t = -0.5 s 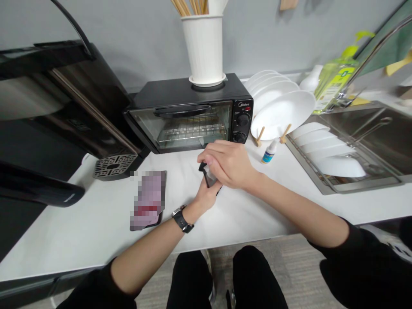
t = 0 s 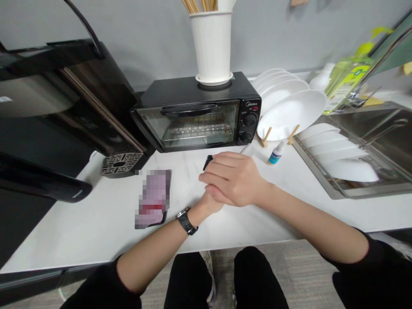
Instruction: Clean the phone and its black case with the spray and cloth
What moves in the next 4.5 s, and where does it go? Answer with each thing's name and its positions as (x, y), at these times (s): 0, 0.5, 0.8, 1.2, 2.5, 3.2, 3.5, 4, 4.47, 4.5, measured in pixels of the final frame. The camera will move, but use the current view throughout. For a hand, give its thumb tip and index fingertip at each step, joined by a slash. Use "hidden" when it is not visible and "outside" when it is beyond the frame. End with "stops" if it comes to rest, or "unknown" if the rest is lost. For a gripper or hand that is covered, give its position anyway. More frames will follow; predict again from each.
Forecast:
black phone case: (229, 182) (244, 187) (254, 190) (247, 194) (255, 193) (262, 191) (256, 192) stops
small light gray cloth: (225, 177) (235, 182) (282, 178) (267, 199) (269, 191) (257, 188) (266, 187) (258, 186) (271, 185) (267, 180)
right hand: (209, 176)/(205, 174) (229, 167)/(230, 180) (279, 151)/(261, 167) (265, 215)/(256, 196) (252, 209)/(266, 180) (225, 215)/(244, 181) (247, 206)/(258, 178) (240, 211)/(251, 181) (247, 204)/(267, 175) (241, 208)/(260, 176)

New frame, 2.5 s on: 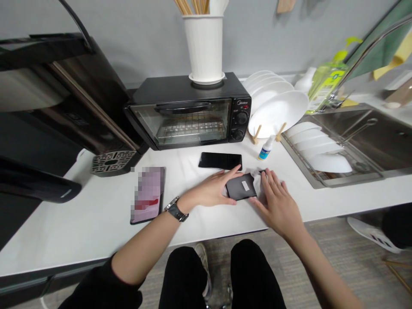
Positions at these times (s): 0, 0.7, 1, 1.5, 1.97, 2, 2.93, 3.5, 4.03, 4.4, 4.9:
small light gray cloth: (259, 183) (248, 181) (256, 180) (249, 179) (261, 178) (257, 173) (267, 174) (269, 175) (261, 177) (236, 182) (230, 184)
right hand: (244, 200)/(256, 173) (219, 207)/(236, 175) (240, 197)/(249, 172) (233, 203)/(243, 175) (240, 196)/(257, 169) (234, 200)/(251, 170) (247, 193)/(266, 167) (249, 196)/(262, 169) (252, 196)/(258, 173) (223, 215)/(231, 182) (215, 213)/(226, 180)

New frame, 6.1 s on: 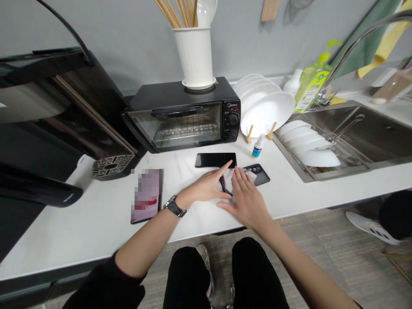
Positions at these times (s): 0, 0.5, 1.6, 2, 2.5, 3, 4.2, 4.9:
small light gray cloth: (234, 179) (242, 172) (227, 181) (231, 180) (254, 175) (228, 178) (241, 172) (253, 173)
right hand: (221, 205)/(235, 174) (227, 196)/(245, 168) (221, 213)/(228, 177) (228, 210)/(233, 175) (233, 196)/(245, 166) (221, 212)/(230, 176) (226, 204)/(239, 171) (241, 196)/(247, 170)

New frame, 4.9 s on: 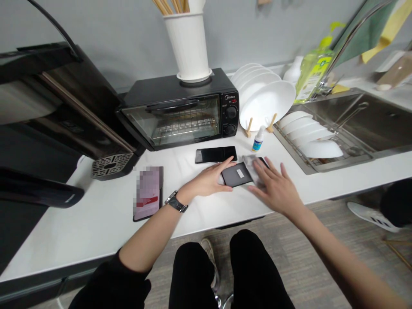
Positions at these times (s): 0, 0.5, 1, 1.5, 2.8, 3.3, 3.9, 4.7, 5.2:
small light gray cloth: (253, 167) (258, 167) (258, 167) (249, 165) (248, 165) (248, 167) (227, 174) (249, 168) (251, 164)
right hand: (241, 190)/(247, 164) (245, 188)/(251, 164) (243, 189)/(252, 163) (237, 195)/(243, 168) (238, 189)/(240, 167) (241, 188)/(242, 167) (233, 199)/(233, 174) (241, 193)/(242, 169) (236, 194)/(240, 170)

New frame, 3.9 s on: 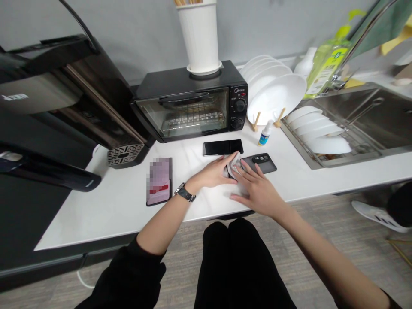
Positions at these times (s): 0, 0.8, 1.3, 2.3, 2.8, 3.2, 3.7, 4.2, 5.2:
black phone case: (254, 166) (251, 168) (249, 167) (250, 166) (248, 168) (207, 148) stops
dark gray smartphone: (223, 148) (223, 148) (223, 148) (223, 148) (223, 148) (226, 147) (225, 142) (222, 152) (222, 158)
small light gray cloth: (234, 166) (255, 160) (258, 157) (245, 161) (258, 158) (250, 166) (239, 164) (238, 127) (219, 138)
left hand: (237, 184)/(241, 150) (237, 183)/(241, 148) (238, 183)/(242, 150) (239, 182)/(242, 150) (239, 176)/(242, 149) (229, 157)/(224, 139) (227, 152)/(221, 134) (214, 144)/(232, 144) (214, 147)/(221, 147)
right hand: (239, 190)/(239, 166) (246, 184)/(249, 162) (242, 185)/(246, 163) (245, 188)/(246, 164) (257, 176)/(254, 159) (259, 181)/(250, 173) (248, 177)/(237, 171) (243, 132)/(236, 133) (226, 155)/(215, 146)

